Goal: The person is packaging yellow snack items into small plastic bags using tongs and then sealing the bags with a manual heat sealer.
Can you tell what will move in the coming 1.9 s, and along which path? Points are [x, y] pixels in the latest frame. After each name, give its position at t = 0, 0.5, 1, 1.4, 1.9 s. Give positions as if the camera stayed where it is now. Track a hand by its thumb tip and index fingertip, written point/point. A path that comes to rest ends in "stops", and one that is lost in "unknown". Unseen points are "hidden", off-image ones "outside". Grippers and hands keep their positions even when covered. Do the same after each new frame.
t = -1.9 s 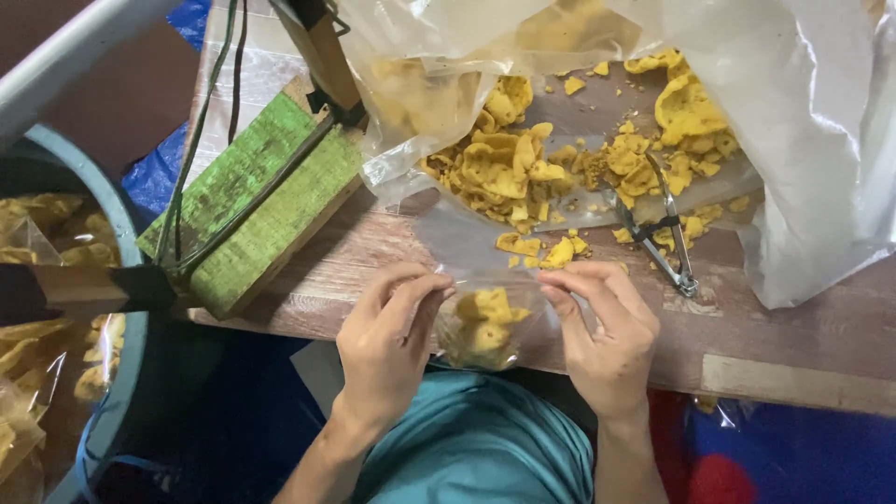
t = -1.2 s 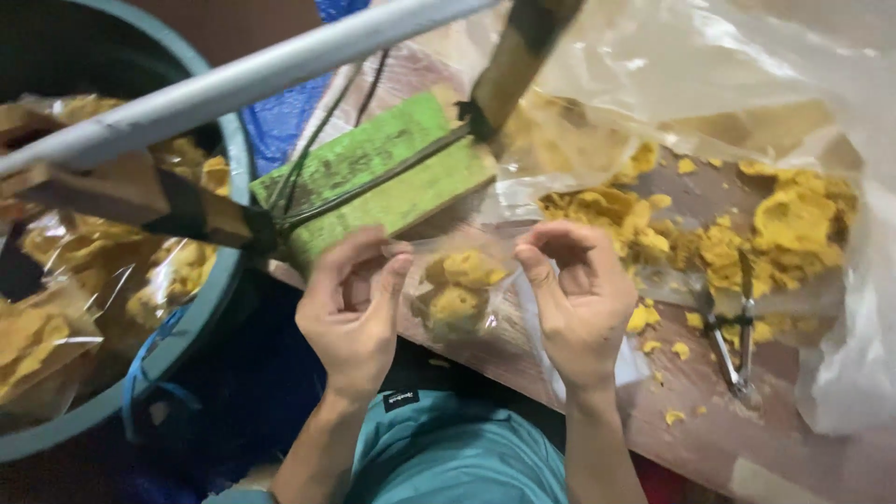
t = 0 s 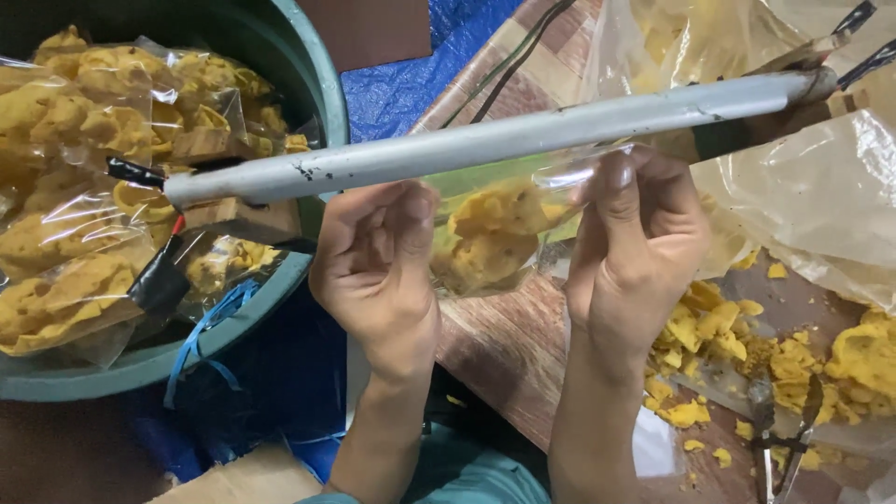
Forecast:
small clear bag filled with yellow chips: [494, 231] [489, 230] [492, 237] [516, 311] [485, 373]
left hand: [423, 205]/[401, 188] [416, 203]/[392, 185] [418, 210]/[404, 195] [470, 288]/[476, 288] [488, 345]/[487, 341]
right hand: [613, 168]/[620, 164] [616, 167]/[624, 162] [608, 179]/[614, 171] [618, 306]/[626, 290] [534, 368]/[535, 362]

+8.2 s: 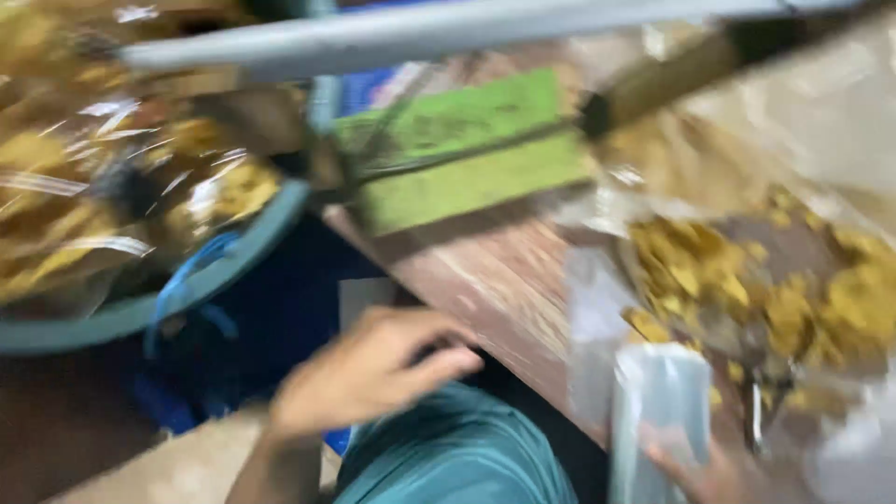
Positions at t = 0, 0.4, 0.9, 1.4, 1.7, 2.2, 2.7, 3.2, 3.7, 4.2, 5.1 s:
stack of empty plastic bags: [661, 420] [618, 407] [601, 356] [611, 370] [608, 370] [600, 357] [560, 329] [558, 338] [501, 308] [571, 328] [616, 341]
clear plastic wrapper sleeve: [661, 420] [707, 421] [730, 381] [750, 397] [748, 400] [724, 376] [767, 415] [798, 468] [819, 503] outside outside
left hand: [466, 367]/[470, 352] [608, 420]/[587, 387] [587, 376]/[575, 356] [553, 339]/[550, 313] [550, 347]/[549, 337] [534, 339]/[535, 336] [493, 308]/[494, 308] [497, 315]/[498, 318] [445, 287]/[440, 277] [523, 348]/[518, 341] [591, 401]/[587, 410]
right hand: [653, 451]/[707, 385] [627, 429]/[619, 374] [648, 432]/[647, 385] [701, 394]/[683, 355] [713, 376]/[686, 366] [794, 366]/[763, 365] [870, 431]/[856, 426] unknown

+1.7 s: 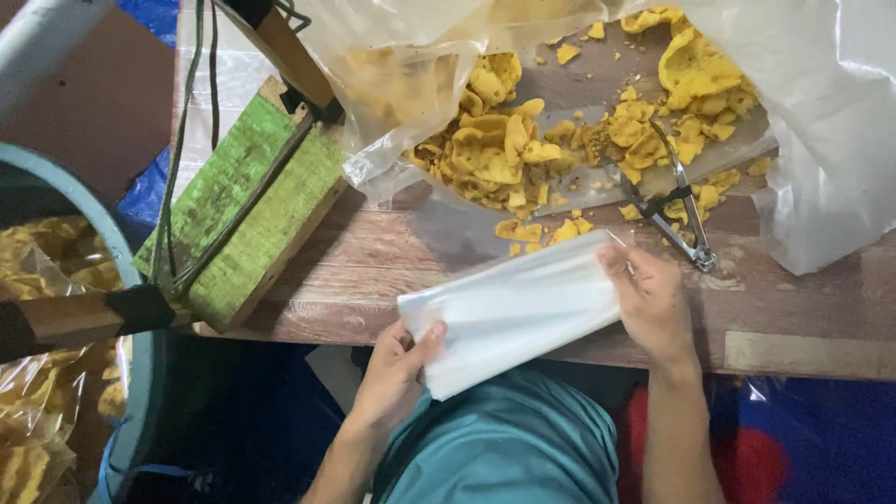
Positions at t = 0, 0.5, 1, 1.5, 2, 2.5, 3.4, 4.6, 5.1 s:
stack of empty plastic bags: [512, 311] [503, 301] [460, 297] [463, 306] [404, 310] [470, 290] [495, 284] [499, 289] [485, 297]
clear plastic wrapper sleeve: [521, 308] [573, 267] [680, 261] [784, 277] [860, 288] [875, 287] stops
left hand: [440, 326]/[453, 311] [425, 328]/[440, 319] [385, 319]/[387, 317] [388, 324]/[397, 324] [330, 329]/[329, 320] [423, 339]/[433, 330] [508, 350]/[524, 355] [494, 344]/[518, 351] [473, 356]/[470, 338]
right hand: [604, 258]/[592, 258] [672, 199]/[656, 213] [804, 208]/[794, 208] unknown

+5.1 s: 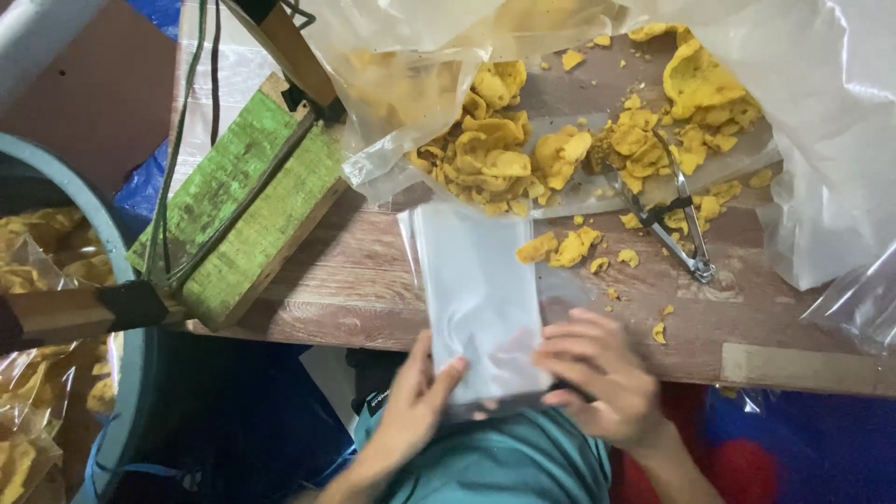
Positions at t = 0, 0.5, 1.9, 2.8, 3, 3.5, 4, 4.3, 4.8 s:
stack of empty plastic bags: [479, 301] [433, 315] [479, 275] [478, 281] [478, 282] [475, 283] [468, 284] [468, 285] [483, 287]
left hand: [465, 361]/[463, 342] [382, 355]/[397, 328] [509, 384]/[507, 304] [502, 305]/[493, 260] [457, 287]/[439, 231] [459, 256]/[446, 204] [340, 312]/[331, 306] [478, 371]/[456, 321] [475, 355]/[456, 312]
right hand: [547, 403]/[536, 367] [552, 251]/[546, 236] [523, 266]/[525, 269] [495, 321]/[486, 293] [497, 315]/[480, 282] [497, 315]/[479, 282] [508, 309]/[490, 277] [509, 315]/[497, 284] [572, 372]/[545, 365]

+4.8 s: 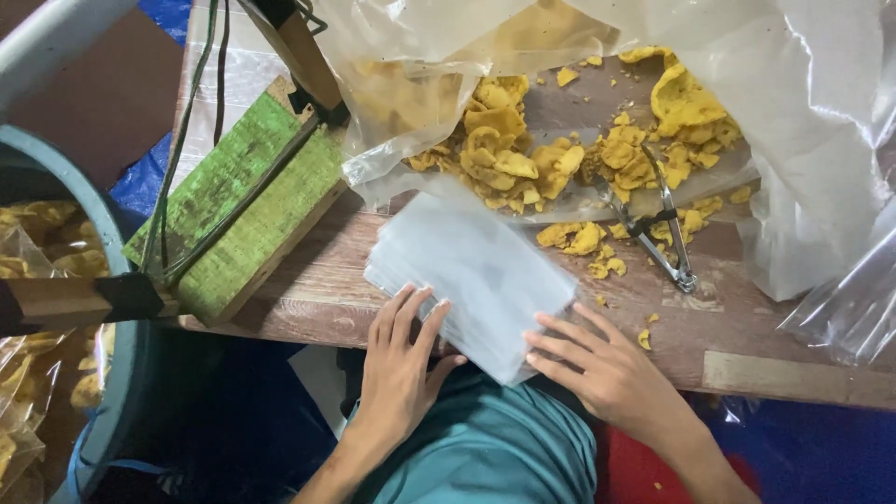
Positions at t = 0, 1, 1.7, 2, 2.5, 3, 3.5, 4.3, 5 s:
single clear plastic bag: hidden [512, 400] [503, 388] [472, 413] [496, 420] [508, 441] [511, 454] [488, 428] [464, 403]
left hand: [464, 351]/[446, 307] [546, 426]/[553, 366] [513, 454]/[515, 322] [486, 490]/[520, 359] [467, 499]/[541, 379] [495, 465]/[546, 425] [498, 490]/[515, 464] [505, 503]/[557, 446] [475, 435]/[494, 337]
right hand: [557, 368]/[531, 361] [539, 434]/[555, 428] [513, 383]/[523, 369] [538, 443]/[510, 420] [529, 431]/[541, 427] [538, 473]/[531, 459] [556, 499]/[504, 474] outside/[491, 488] [643, 268]/[687, 215]

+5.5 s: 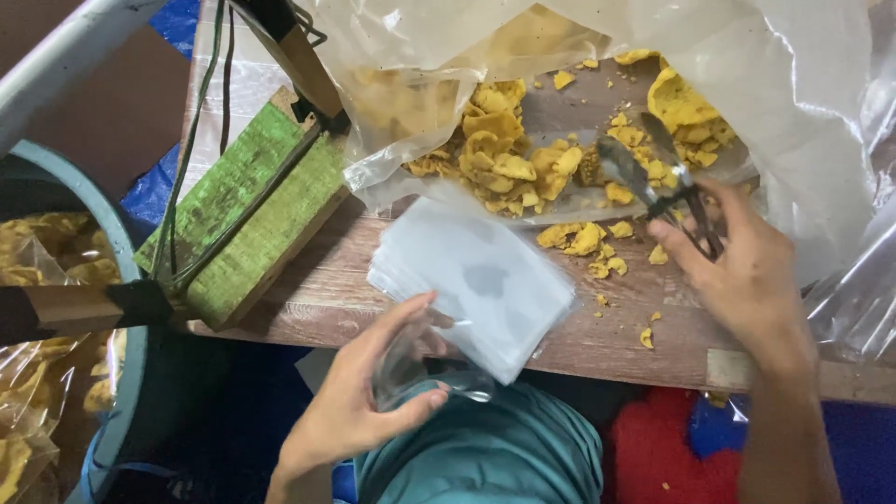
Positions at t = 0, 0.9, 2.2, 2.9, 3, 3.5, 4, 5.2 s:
single clear plastic bag: [427, 364] [414, 304] [428, 277] [427, 266] [428, 266] [446, 285] [442, 271] [452, 300]
metal tongs: [672, 199] [625, 107] [644, 213] [592, 333] [594, 336] [591, 347] [580, 322] [570, 354]
clump of yellow chips: hidden [550, 74] [579, 141] [508, 285] [508, 286] [506, 296] [512, 285] [503, 314]
left hand: [447, 395]/[435, 298] [451, 318]/[411, 252] [472, 297]/[470, 300] [475, 303]/[472, 306] [479, 303]/[476, 306] [484, 310]/[495, 309] [478, 290]/[480, 290] [473, 306]/[474, 304]
right hand: [658, 229]/[690, 187] [618, 129]/[633, 97] [660, 229]/[648, 202] [600, 359]/[606, 317] [601, 360]/[606, 320] [593, 373]/[596, 327] [581, 347]/[589, 305] [585, 377]/[570, 326]

